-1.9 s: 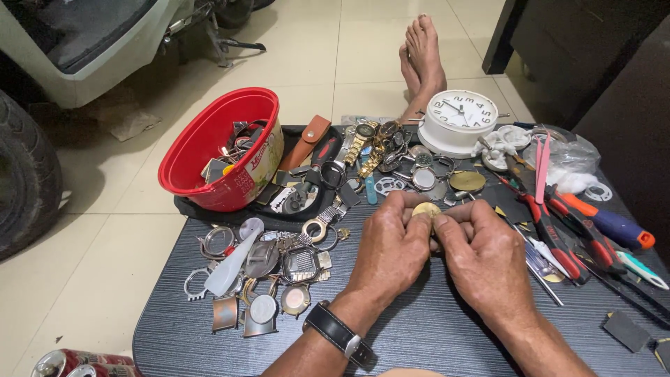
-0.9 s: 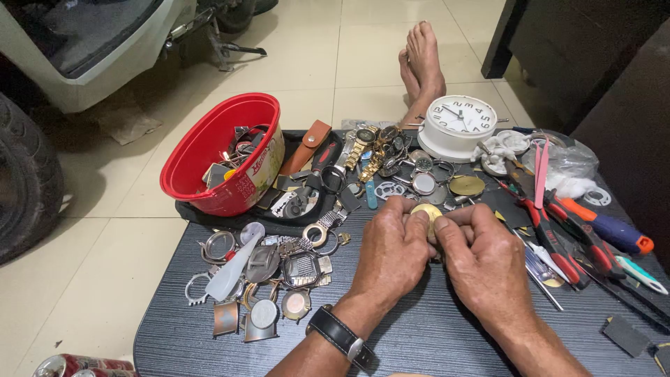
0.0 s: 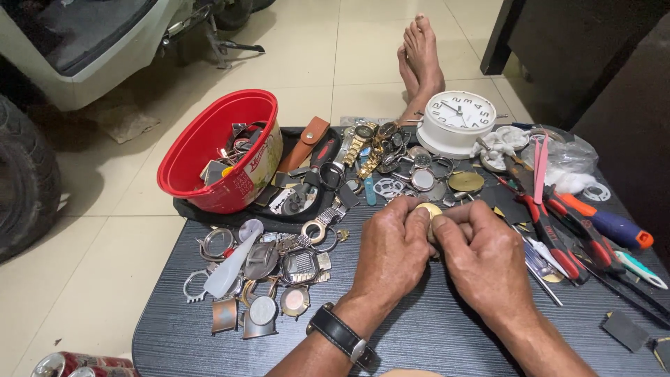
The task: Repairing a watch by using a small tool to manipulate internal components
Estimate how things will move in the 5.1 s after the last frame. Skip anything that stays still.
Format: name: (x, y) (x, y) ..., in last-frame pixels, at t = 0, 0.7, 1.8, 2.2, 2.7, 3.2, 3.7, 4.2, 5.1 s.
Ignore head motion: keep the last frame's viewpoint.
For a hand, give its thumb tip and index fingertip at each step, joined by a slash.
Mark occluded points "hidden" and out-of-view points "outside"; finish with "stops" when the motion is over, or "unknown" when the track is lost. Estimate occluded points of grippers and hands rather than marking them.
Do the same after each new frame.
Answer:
left hand: (422, 216)/(429, 209) (429, 221)/(434, 210) (424, 224)/(432, 222) (428, 226)/(437, 221) (425, 224)/(435, 211) (428, 224)/(436, 219) (425, 223)/(433, 214) stops

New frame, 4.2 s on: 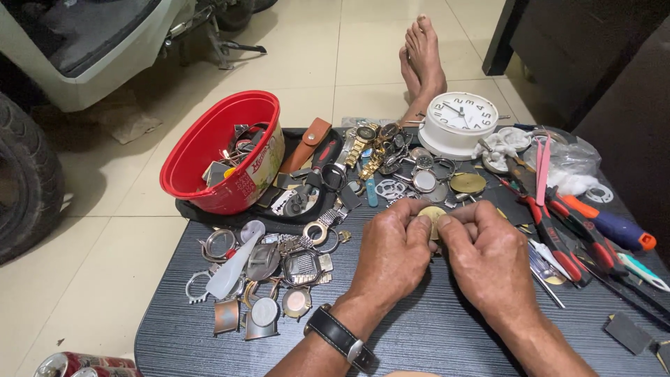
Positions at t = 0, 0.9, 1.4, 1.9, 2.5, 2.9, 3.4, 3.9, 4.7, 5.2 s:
left hand: (422, 222)/(432, 212) (425, 222)/(433, 212) (423, 222)/(430, 213) (423, 221)/(429, 214) (422, 223)/(428, 214) (420, 220)/(429, 209) (425, 219)/(427, 208) (430, 225)/(436, 212) (420, 211)/(420, 206) (419, 210)/(415, 202)

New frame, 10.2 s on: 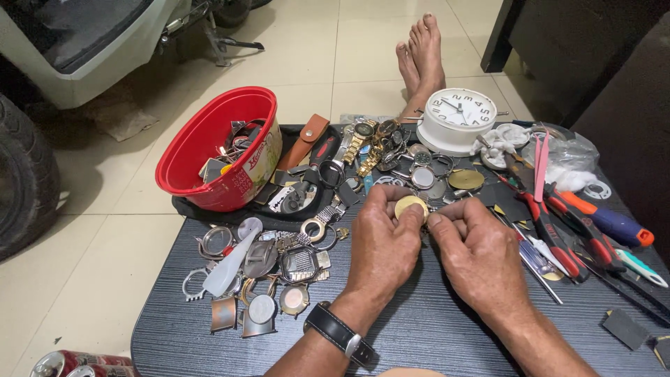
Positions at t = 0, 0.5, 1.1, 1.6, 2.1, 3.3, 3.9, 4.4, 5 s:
right hand: (437, 222)/(439, 230) (437, 223)/(439, 231) (434, 223)/(437, 231) (436, 221)/(438, 228) (436, 222)/(438, 230) (431, 224)/(434, 232) (433, 224)/(435, 235) (434, 220)/(437, 225) (432, 224)/(435, 215)

